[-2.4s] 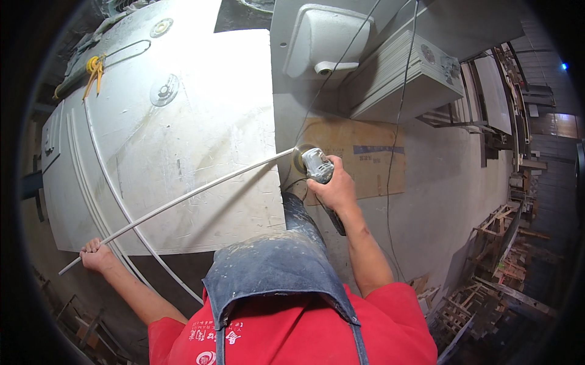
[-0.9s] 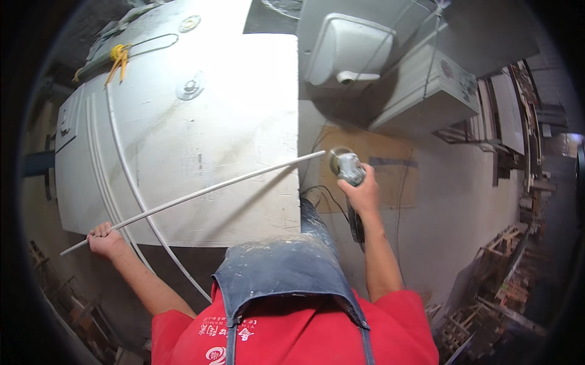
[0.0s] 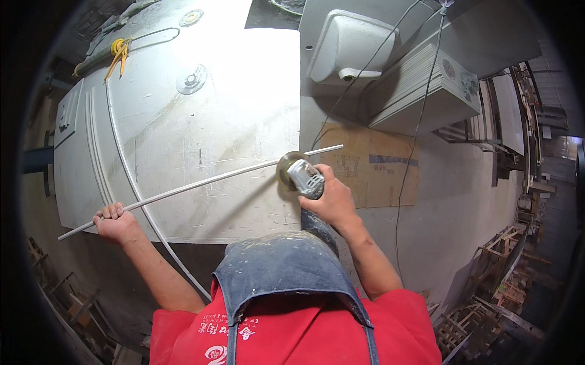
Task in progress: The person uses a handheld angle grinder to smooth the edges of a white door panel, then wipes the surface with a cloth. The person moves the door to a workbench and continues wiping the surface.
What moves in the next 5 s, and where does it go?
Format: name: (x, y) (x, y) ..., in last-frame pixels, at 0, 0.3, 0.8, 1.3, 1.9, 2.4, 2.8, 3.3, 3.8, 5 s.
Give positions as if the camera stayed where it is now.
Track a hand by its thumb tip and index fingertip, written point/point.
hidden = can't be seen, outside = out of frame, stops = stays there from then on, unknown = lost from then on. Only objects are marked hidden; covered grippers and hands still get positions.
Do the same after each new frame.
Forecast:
angle grinder: (304, 178) (326, 175) (243, 191) (284, 178) (332, 179) (336, 184) (300, 188) (258, 196) (292, 182) (346, 169)
long thin white strip: (203, 182) (201, 181) (200, 177) (211, 175) (229, 177) (230, 179) (240, 181) (235, 183) (245, 178) (93, 196)
left hand: (94, 213)/(102, 214) (97, 209)/(105, 208) (118, 193)/(128, 193) (117, 194)/(128, 191) (146, 206)/(158, 205) (175, 208)/(171, 203) (205, 204)/(198, 203) (210, 199)/(205, 201) (210, 201)/(205, 200) (133, 249)/(132, 248)
right hand: (302, 199)/(317, 168) (318, 193)/(337, 166) (255, 215)/(254, 174) (288, 201)/(296, 166) (322, 197)/(345, 171) (325, 203)/(348, 175) (296, 211)/(312, 175) (268, 222)/(268, 180) (291, 204)/(304, 167) (336, 188)/(357, 166)

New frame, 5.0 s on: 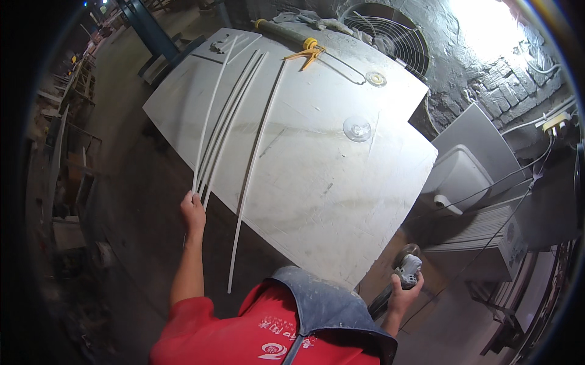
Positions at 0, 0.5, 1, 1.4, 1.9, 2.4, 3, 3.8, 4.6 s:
angle grinder: (409, 267) (413, 267) (411, 269) (410, 269) (409, 270) (404, 270) (399, 265) (399, 261) (392, 266)
long thin white strip: (206, 123) (212, 131) (218, 126) stops
long thin white strip: (251, 160) (251, 160) (251, 164) (246, 166) (323, 167) (359, 229) (377, 245) (368, 245) (338, 245)
left hand: (196, 192)/(194, 189) (203, 187)/(198, 180) (246, 193)/(247, 191) (240, 191)/(244, 191) (283, 211)/(284, 214) (315, 234)/(319, 228) (343, 243)/(342, 237) (327, 244)/(326, 237) (292, 239)/(294, 234)
right hand: (394, 276)/(416, 270) (398, 275)/(420, 268) (397, 277)/(418, 270) (396, 277)/(417, 271) (394, 278)/(416, 272) (388, 277)/(414, 272) (386, 279)/(412, 259) (388, 273)/(410, 258) (378, 278)/(403, 265)

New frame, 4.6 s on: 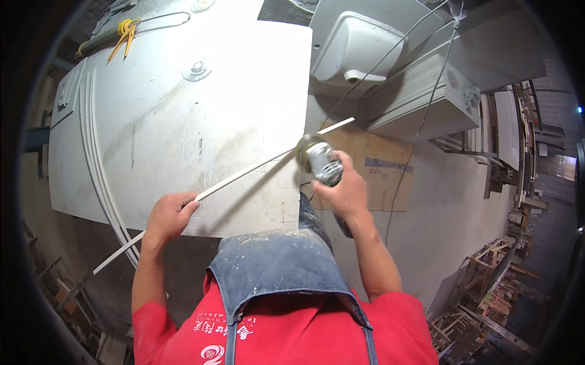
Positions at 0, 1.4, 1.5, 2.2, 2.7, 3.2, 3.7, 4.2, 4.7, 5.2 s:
angle grinder: (323, 162) (302, 167) (283, 177) (330, 145) (344, 131) (277, 178) (321, 153) (342, 137) (276, 175) (307, 158)
long thin white strip: (229, 180) (211, 188) (209, 189) stops
left hand: (195, 204)/(197, 197) (160, 222)/(161, 220) (156, 226)/(156, 225) (151, 225)/(155, 223) (151, 223)/(154, 221) (152, 222)/(153, 221) (152, 223)/(152, 221) (151, 222)/(153, 221) (153, 223)/(156, 217) (154, 221)/(156, 216)
right hand: (315, 183)/(336, 153) (301, 191)/(315, 156) (287, 200)/(297, 164) (324, 165)/(342, 138) (337, 147)/(355, 127) (283, 202)/(288, 166) (318, 174)/(333, 145) (335, 155)/(354, 134) (283, 201)/(289, 163) (306, 181)/(319, 150)

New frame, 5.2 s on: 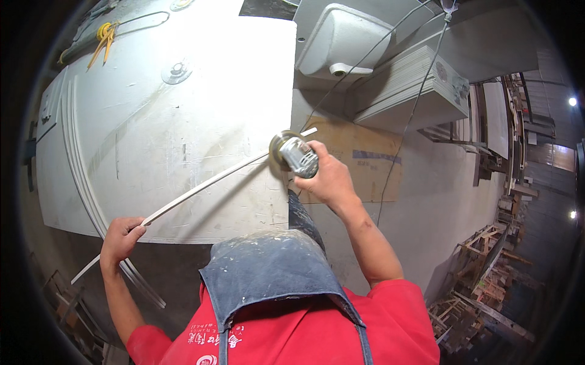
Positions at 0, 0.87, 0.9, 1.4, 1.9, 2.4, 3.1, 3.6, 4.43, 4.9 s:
angle grinder: (298, 156) (352, 146) (350, 150) (356, 168) (371, 172) (366, 170) (256, 168) (250, 170) (288, 150) (304, 140)
long thin white strip: (192, 193) (145, 168) (124, 159) (143, 139) (195, 150) (196, 151) (224, 156) (223, 162) (230, 158) (234, 157)
left hand: (142, 230)/(144, 225) (115, 222)/(120, 220) (103, 219)/(109, 216) (151, 132)/(161, 124) (201, 142)/(220, 143) (139, 193)/(134, 184) (198, 177)/(190, 180) (196, 182)/(191, 184) (191, 187)/(188, 185) (190, 188)/(186, 188)
right hand: (298, 180)/(310, 146) (338, 153)/(358, 141) (338, 157)/(356, 146) (350, 177)/(363, 170) (365, 180)/(378, 172) (361, 178)/(372, 165) (262, 194)/(266, 154) (256, 198)/(258, 152) (287, 172)/(299, 138) (298, 160)/(315, 132)

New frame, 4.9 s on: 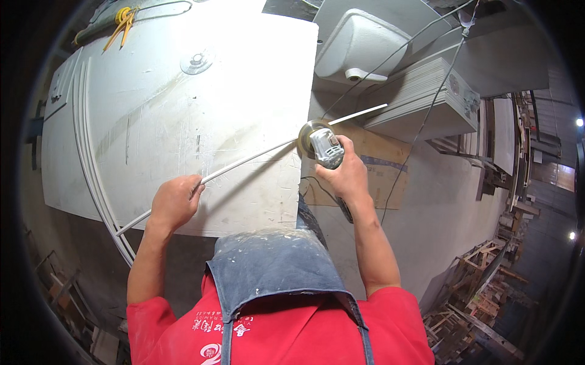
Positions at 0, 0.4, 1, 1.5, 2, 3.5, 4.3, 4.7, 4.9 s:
angle grinder: (325, 147) (332, 150) (299, 163) (321, 149) (341, 141) (350, 134) (311, 162) (333, 151) (341, 148)
long thin white strip: (250, 158) (242, 160) (224, 172) (226, 172) (225, 170) (226, 167) (205, 182) stops
left hand: (201, 188)/(197, 187) (186, 193)/(178, 196) (151, 221)/(145, 223) (153, 220)/(146, 222) (153, 216)/(145, 220) (147, 217)/(141, 218) (122, 233)/(112, 239) stops
right hand: (318, 167)/(337, 139) (323, 172)/(343, 143) (299, 190)/(311, 152) (318, 172)/(333, 140) (334, 162)/(352, 136) (342, 152)/(361, 131) (310, 185)/(325, 150) (329, 172)/(345, 142) (335, 168)/(353, 141)

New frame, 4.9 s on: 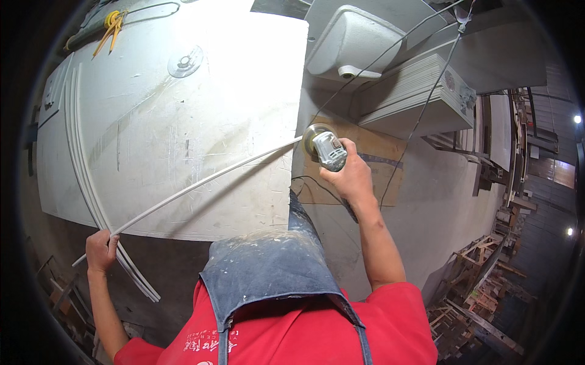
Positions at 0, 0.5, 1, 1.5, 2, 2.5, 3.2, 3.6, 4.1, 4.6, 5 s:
angle grinder: (329, 150) (345, 142) (349, 150) (330, 149) (286, 171) (319, 158) (350, 145) (263, 183) (315, 155) (356, 136) (269, 182)
long thin white strip: (197, 184) (197, 184) (199, 180) (197, 182) (197, 179) (198, 177) (198, 176) (194, 180) (200, 177) (199, 177) (212, 173)
left hand: (115, 236)/(108, 242) (116, 234)/(109, 242) (115, 234)/(107, 241) (116, 236)/(108, 243) (114, 234)/(106, 241) (113, 229)/(104, 237) (114, 229)/(105, 236) (116, 231)/(107, 238) (117, 230)/(106, 238) (118, 230)/(109, 237) (159, 208)/(146, 216)
right hand: (323, 170)/(341, 142) (338, 160)/(357, 136) (339, 163)/(360, 146) (319, 164)/(341, 147) (285, 196)/(299, 161) (312, 178)/(331, 152) (343, 160)/(364, 143) (270, 211)/(276, 172) (311, 176)/(328, 146) (348, 150)/(368, 135) (276, 209)/(280, 170)

